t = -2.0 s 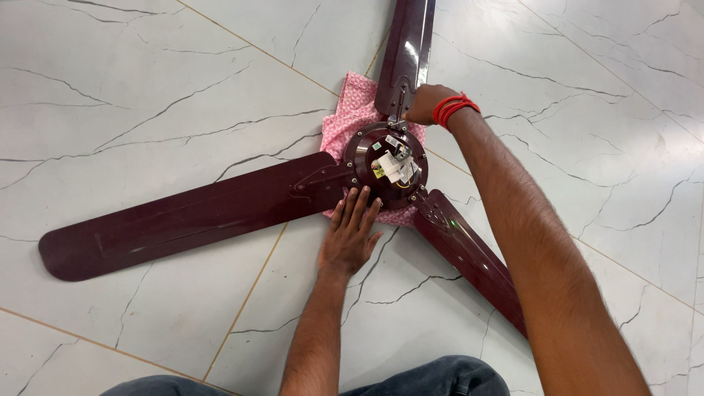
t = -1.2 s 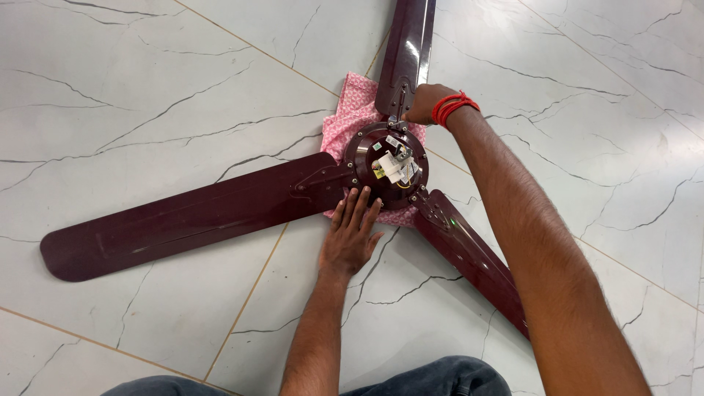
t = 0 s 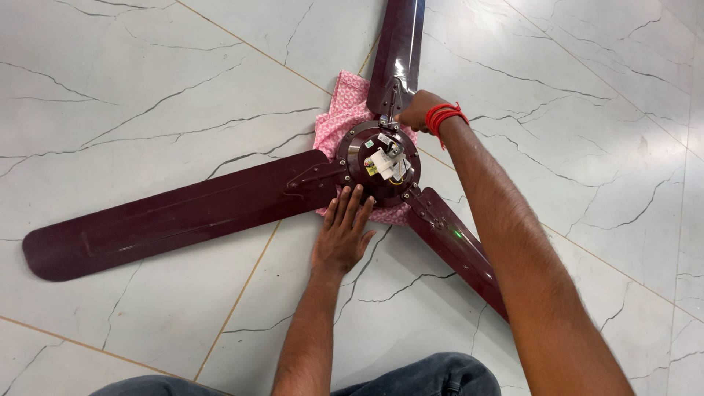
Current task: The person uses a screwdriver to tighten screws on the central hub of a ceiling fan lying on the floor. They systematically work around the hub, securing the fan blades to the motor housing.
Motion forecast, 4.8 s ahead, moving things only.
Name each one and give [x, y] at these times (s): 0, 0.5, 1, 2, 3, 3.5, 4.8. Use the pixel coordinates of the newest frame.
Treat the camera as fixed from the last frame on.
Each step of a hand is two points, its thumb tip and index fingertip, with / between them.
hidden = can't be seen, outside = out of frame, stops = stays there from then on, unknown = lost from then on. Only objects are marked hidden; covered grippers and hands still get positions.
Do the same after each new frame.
clear-handled screwdriver with red cap: [396, 118] [395, 115] [399, 115] [394, 115] [402, 115] [399, 121] [437, 148]
right hand: [398, 120]/[417, 126] [395, 112]/[414, 109] [404, 118]/[422, 118] [397, 121]/[412, 113] [407, 120]/[419, 124] [394, 126]/[423, 129] [426, 148]/[426, 154]

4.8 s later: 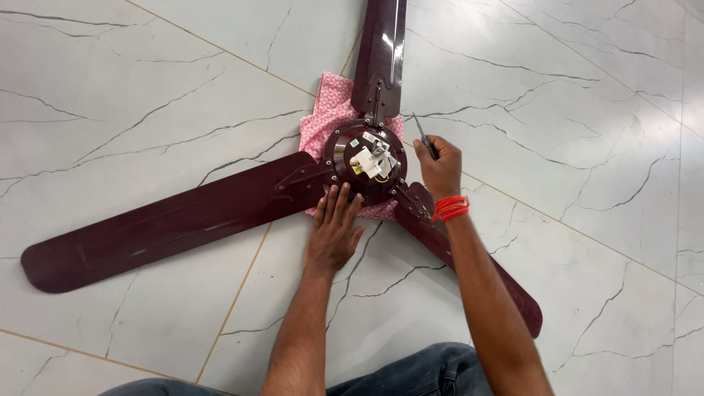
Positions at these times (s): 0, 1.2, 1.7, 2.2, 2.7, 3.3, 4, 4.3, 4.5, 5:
clear-handled screwdriver with red cap: [426, 141] [388, 146] [398, 144] [394, 119] [384, 115] [379, 115] [373, 110] [368, 110] [370, 120] [370, 126]
left hand: [365, 228]/[358, 194] [352, 225]/[358, 202] [334, 184]/[333, 159] [353, 141]/[314, 120] stops
right hand: [414, 142]/[415, 148] [384, 145]/[384, 141] [398, 143]/[402, 141] [397, 113]/[403, 101] [384, 111]/[390, 94] [380, 112]/[384, 92] [373, 103]/[376, 90] [371, 106]/[366, 97] [366, 109]/[377, 120] [372, 122]/[391, 128]

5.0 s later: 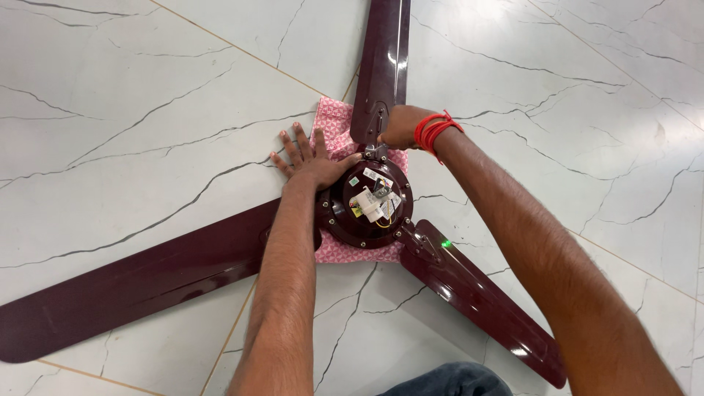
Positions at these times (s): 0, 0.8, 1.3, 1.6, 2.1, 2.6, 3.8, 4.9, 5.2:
clear-handled screwdriver with red cap: [381, 144] [380, 146] [377, 144] [367, 146] [372, 146] [368, 149] [390, 156] [392, 139] [391, 143]
left hand: [361, 160]/[317, 129] [361, 157]/[318, 127] [359, 157]/[316, 126] [360, 158]/[316, 126] [359, 158]/[316, 127] [360, 162]/[315, 130] [379, 168]/[377, 161] [397, 153]/[393, 142] [394, 153]/[390, 146]
right hand: [383, 139]/[405, 147] [382, 146]/[404, 145] [384, 149]/[395, 145] [388, 141]/[393, 139] [375, 149]/[390, 141] [375, 148]/[378, 144] [406, 195]/[413, 172] [345, 250]/[369, 239] [344, 249]/[368, 237]

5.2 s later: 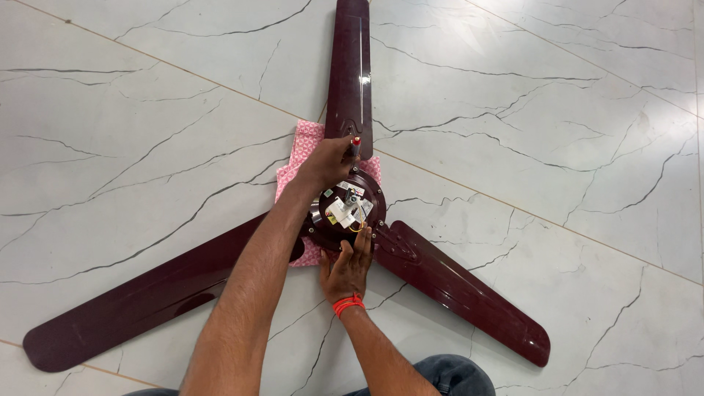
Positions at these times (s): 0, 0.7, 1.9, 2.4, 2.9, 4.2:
left hand: [358, 159]/[354, 153] [360, 164]/[364, 153] [349, 159]/[343, 148] [348, 159]/[352, 152] [344, 162]/[353, 155] [349, 154]/[347, 147]

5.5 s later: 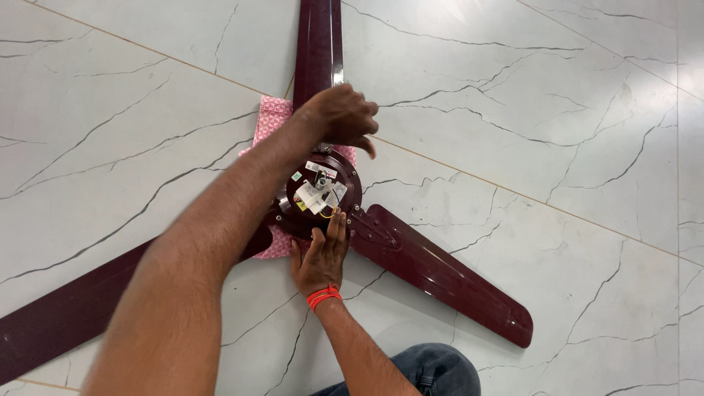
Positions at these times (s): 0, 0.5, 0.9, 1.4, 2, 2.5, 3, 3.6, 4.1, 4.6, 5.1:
clear-handled screwdriver with red cap: hidden hidden hidden hidden [347, 116] [344, 137] [327, 126] [340, 134] hidden hidden hidden
left hand: [372, 155]/[347, 127] [316, 139]/[312, 127] [321, 142]/[323, 130] [335, 130]/[342, 129] [349, 93]/[356, 115] [358, 136]/[360, 142] [331, 110]/[343, 117] [358, 137]/[357, 116] [321, 125]/[302, 123] [334, 133]/[331, 132] [313, 152]/[310, 139]

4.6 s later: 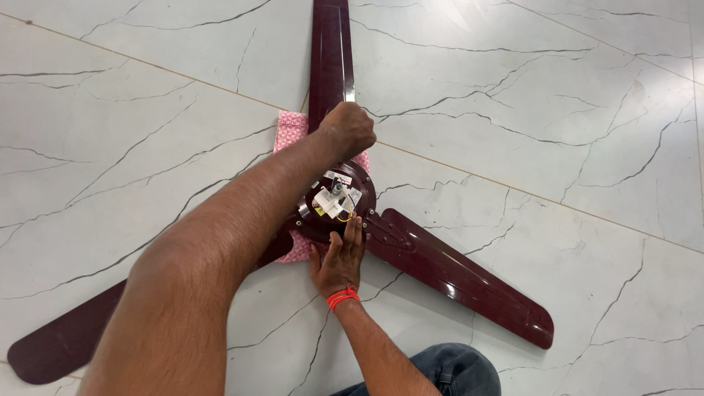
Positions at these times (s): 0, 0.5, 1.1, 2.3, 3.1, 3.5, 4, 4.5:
clear-handled screwdriver with red cap: hidden hidden [284, 232] [331, 222] [370, 221] [368, 221] [359, 227] [353, 229]
left hand: [350, 143]/[347, 142] [330, 161]/[327, 149] [287, 239]/[285, 217] [316, 236]/[320, 219] [320, 258]/[326, 209] [320, 259]/[328, 211] [320, 264]/[327, 214] [321, 265]/[327, 214]
right hand: [314, 246]/[332, 232] [312, 248]/[331, 234] [309, 247]/[328, 234] [343, 235]/[335, 220] [385, 224]/[379, 220] [385, 220]/[376, 225] [366, 225]/[356, 232] [357, 230]/[351, 243]

